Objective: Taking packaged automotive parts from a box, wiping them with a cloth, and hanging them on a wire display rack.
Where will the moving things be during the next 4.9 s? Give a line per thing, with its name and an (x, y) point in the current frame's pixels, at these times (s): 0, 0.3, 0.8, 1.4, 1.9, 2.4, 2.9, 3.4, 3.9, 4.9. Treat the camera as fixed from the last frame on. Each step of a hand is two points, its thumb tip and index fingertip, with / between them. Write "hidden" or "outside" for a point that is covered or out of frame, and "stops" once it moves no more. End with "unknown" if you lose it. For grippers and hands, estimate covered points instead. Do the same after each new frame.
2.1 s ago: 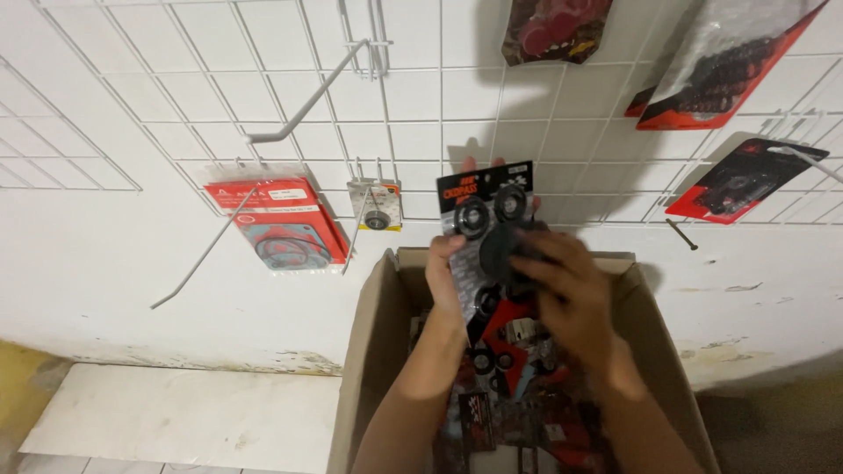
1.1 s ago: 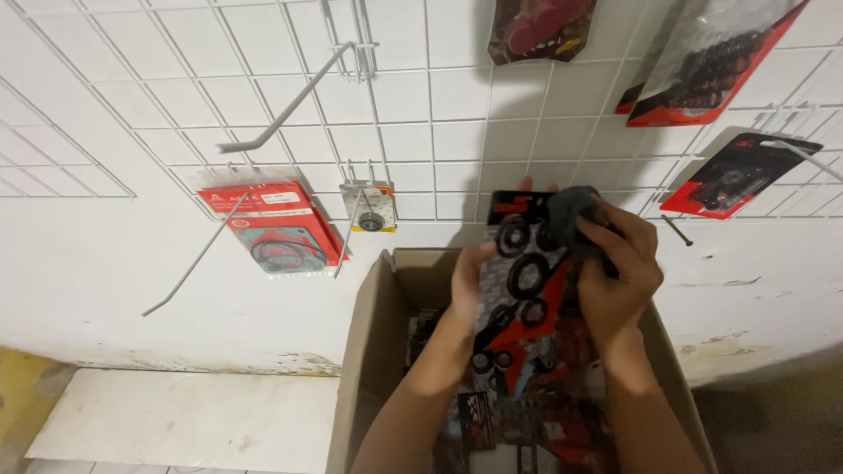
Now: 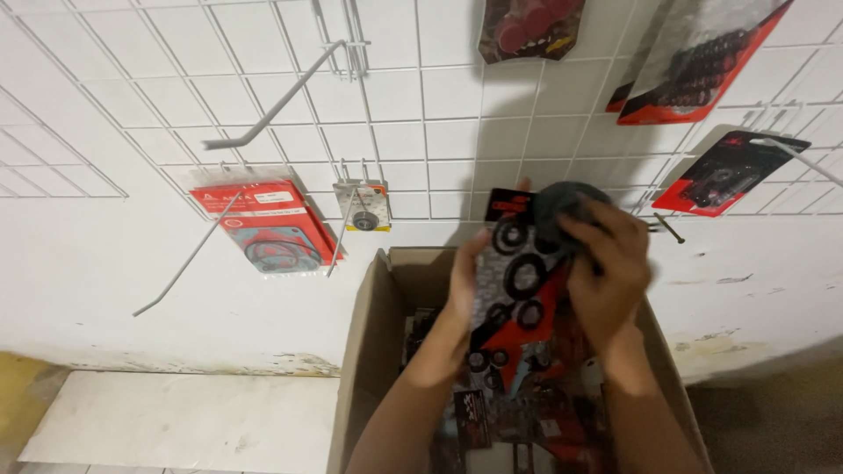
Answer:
black and red card pack of ring seals: (519, 267) (475, 245) (476, 243) (482, 246) (488, 249) (485, 251) (503, 247) (457, 236) (505, 248) (513, 267)
dark grey cloth: (568, 219) (506, 255) (520, 262) (517, 257) (509, 254) (506, 268) (496, 265) (452, 293) (490, 277) (584, 227)
left hand: (486, 202)/(531, 195) (418, 205)/(461, 190) (421, 208)/(460, 190) (417, 216)/(454, 198) (423, 228)/(452, 212) (425, 203)/(474, 180) (457, 226)/(488, 208) (424, 221)/(453, 204) (455, 241)/(477, 218) (477, 213)/(520, 215)
right hand: (584, 249)/(557, 222) (533, 279)/(489, 266) (551, 283)/(514, 272) (552, 276)/(516, 257) (543, 269)/(505, 246) (538, 287)/(494, 271) (511, 284)/(488, 253) (445, 315)/(431, 279) (486, 308)/(474, 266) (588, 240)/(570, 213)

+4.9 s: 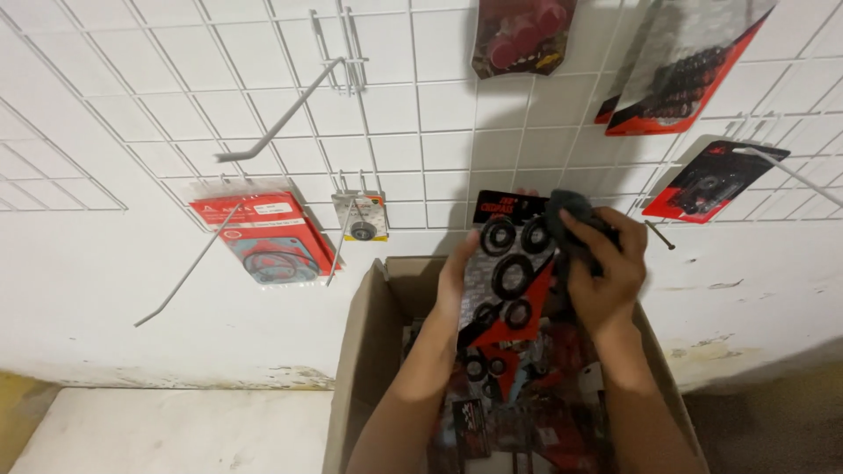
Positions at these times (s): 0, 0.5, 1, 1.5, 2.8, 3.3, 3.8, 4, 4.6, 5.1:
black and red card pack of ring seals: (508, 270) (480, 256) (489, 255) (488, 253) (502, 262) (564, 268) (516, 275) (558, 271) (535, 273) (520, 281)
dark grey cloth: (576, 229) (532, 252) (530, 263) (515, 269) (530, 254) (605, 224) (533, 246) (589, 228) (560, 236) (567, 234)
left hand: (472, 218)/(514, 220) (429, 215)/(464, 206) (430, 216)/(473, 194) (429, 233)/(460, 212) (479, 229)/(519, 207) (570, 272)/(573, 217) (500, 266)/(533, 237) (566, 292)/(569, 220) (539, 255)/(544, 220) (514, 255)/(536, 261)
right hand: (579, 242)/(561, 216) (546, 287)/(521, 260) (550, 284)/(516, 267) (535, 303)/(501, 275) (519, 257)/(551, 221) (589, 229)/(636, 197) (521, 273)/(550, 216) (549, 258)/(590, 206) (553, 253)/(581, 204) (555, 244)/(587, 198)

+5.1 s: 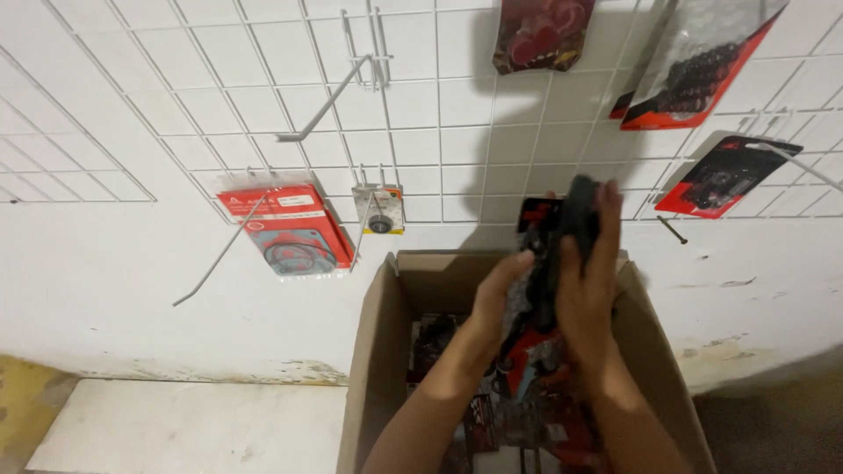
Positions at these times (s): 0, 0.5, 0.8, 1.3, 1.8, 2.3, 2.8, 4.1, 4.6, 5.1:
black and red card pack of ring seals: (531, 274) (524, 274) (519, 257) (512, 273) (517, 271) (517, 275) (516, 276) (444, 238) (443, 235) (508, 244)
dark grey cloth: (578, 226) (567, 226) (519, 260) (538, 240) (554, 230) (554, 231) (528, 235) (492, 276) (503, 265) (559, 259)
left hand: (526, 248)/(547, 255) (512, 244)/(531, 241) (485, 229)/(512, 219) (487, 234)/(519, 231) (479, 232)/(520, 224) (479, 244)/(520, 242) (513, 237)/(527, 238) (401, 225)/(441, 192) (389, 213)/(440, 178) (457, 211)/(481, 214)
right hand: (567, 236)/(598, 192) (558, 235)/(584, 190) (495, 286)/(504, 236) (532, 242)/(537, 200) (549, 235)/(558, 193) (550, 242)/(557, 201) (523, 248)/(532, 206) (503, 329)/(462, 322) (526, 281)/(485, 296) (541, 240)/(555, 205)

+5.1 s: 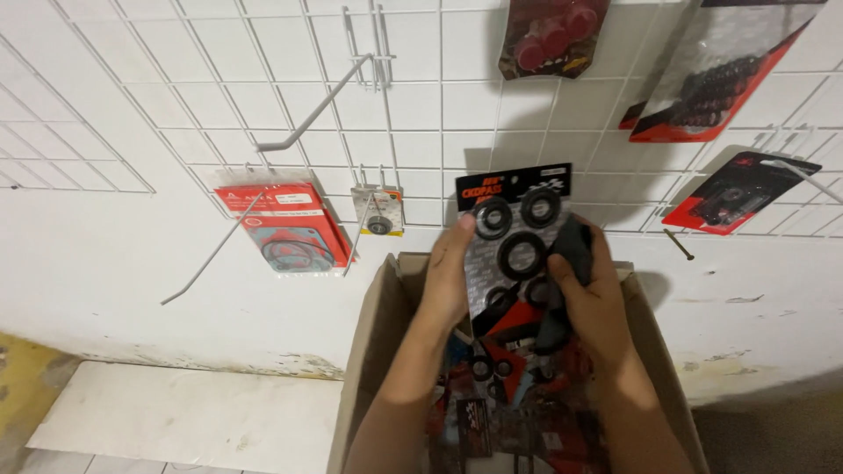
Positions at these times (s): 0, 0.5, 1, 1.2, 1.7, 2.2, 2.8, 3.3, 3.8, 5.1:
black and red card pack of ring seals: (515, 252) (534, 266) (545, 251) (526, 257) (524, 264) (532, 274) (519, 281) (513, 276) (509, 276) (478, 260)
dark grey cloth: (568, 270) (581, 271) (598, 266) (547, 304) (519, 270) (531, 278) (552, 255) (522, 270) (529, 266) (518, 258)
left hand: (464, 215)/(489, 219) (530, 234)/(518, 248) (544, 239)/(484, 198) (557, 303)/(501, 191) (477, 264)/(493, 239) (492, 257)/(519, 249) (469, 240)/(523, 239) (504, 289)/(509, 243) (487, 230)/(501, 218) (408, 239)/(465, 198)
right hand: (549, 249)/(566, 212) (560, 250)/(591, 228) (576, 246)/(601, 230) (537, 293)/(548, 253) (494, 292)/(493, 242) (481, 299)/(478, 258) (535, 257)/(538, 214) (475, 288)/(488, 244) (486, 283)/(492, 241) (501, 276)/(509, 228)

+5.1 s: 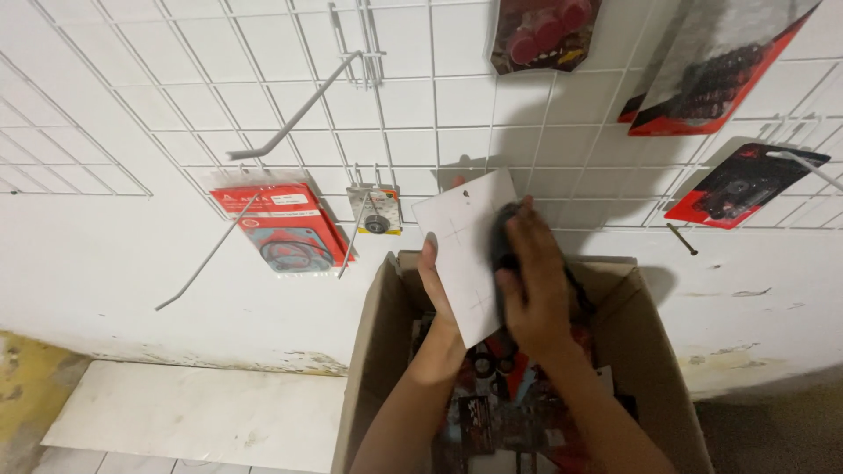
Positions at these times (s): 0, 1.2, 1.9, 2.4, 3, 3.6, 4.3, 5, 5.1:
black and red card pack of ring seals: (477, 255) (510, 275) (518, 268) (510, 280) (516, 271) (488, 249) (509, 282) (500, 264) (485, 256)
dark grey cloth: (516, 253) (546, 248) (520, 267) (557, 254) (521, 270) (477, 285) (555, 251) (518, 271) (502, 277)
left hand: (405, 235)/(463, 192) (455, 228)/(522, 224) (473, 246)/(523, 229) (490, 249)/(523, 227) (495, 249)/(526, 249) (501, 298)/(497, 255) (467, 312)/(490, 253) (457, 224)/(505, 221) (433, 236)/(477, 225)
right hand: (499, 272)/(507, 223) (520, 253)/(532, 205) (481, 287)/(483, 241) (513, 264)/(524, 216) (475, 299)/(477, 255) (446, 317)/(437, 284) (537, 261)/(553, 214) (491, 299)/(495, 253) (480, 304)/(476, 263)

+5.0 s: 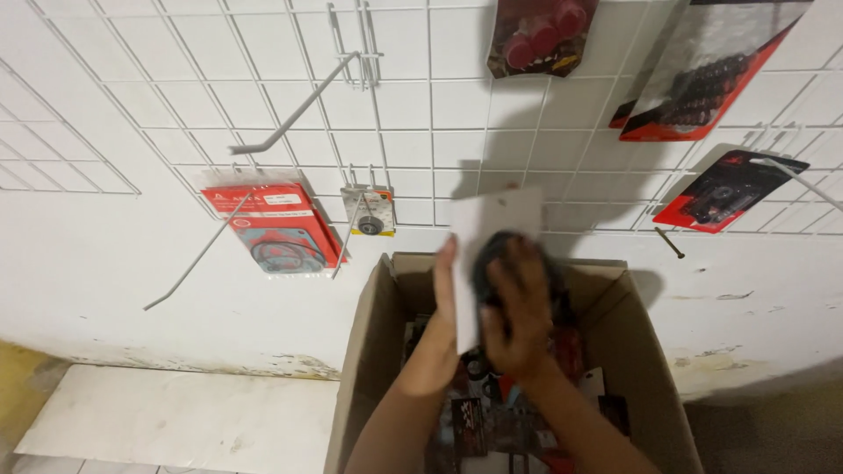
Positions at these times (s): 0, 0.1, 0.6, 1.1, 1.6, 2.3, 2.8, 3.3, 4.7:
black and red card pack of ring seals: (495, 267) (479, 260) (466, 250) (463, 267) (471, 264) (516, 288) (510, 284) (512, 274) (508, 286)
dark grey cloth: (514, 274) (498, 280) (487, 292) (545, 278) (501, 270) (551, 252) (528, 252) (513, 276) (563, 250)
left hand: (452, 227)/(500, 225) (428, 239)/(472, 229) (407, 238)/(466, 205) (392, 253)/(443, 195) (409, 239)/(477, 197) (490, 241)/(519, 232) (505, 274)/(517, 228) (495, 240)/(524, 225) (482, 248)/(488, 258)
right hand: (487, 301)/(491, 256) (476, 307)/(472, 266) (454, 335)/(437, 304) (518, 325)/(514, 284) (501, 295)/(483, 262) (538, 255)/(544, 215) (521, 264)/(530, 219) (500, 283)/(506, 236) (536, 271)/(540, 226)

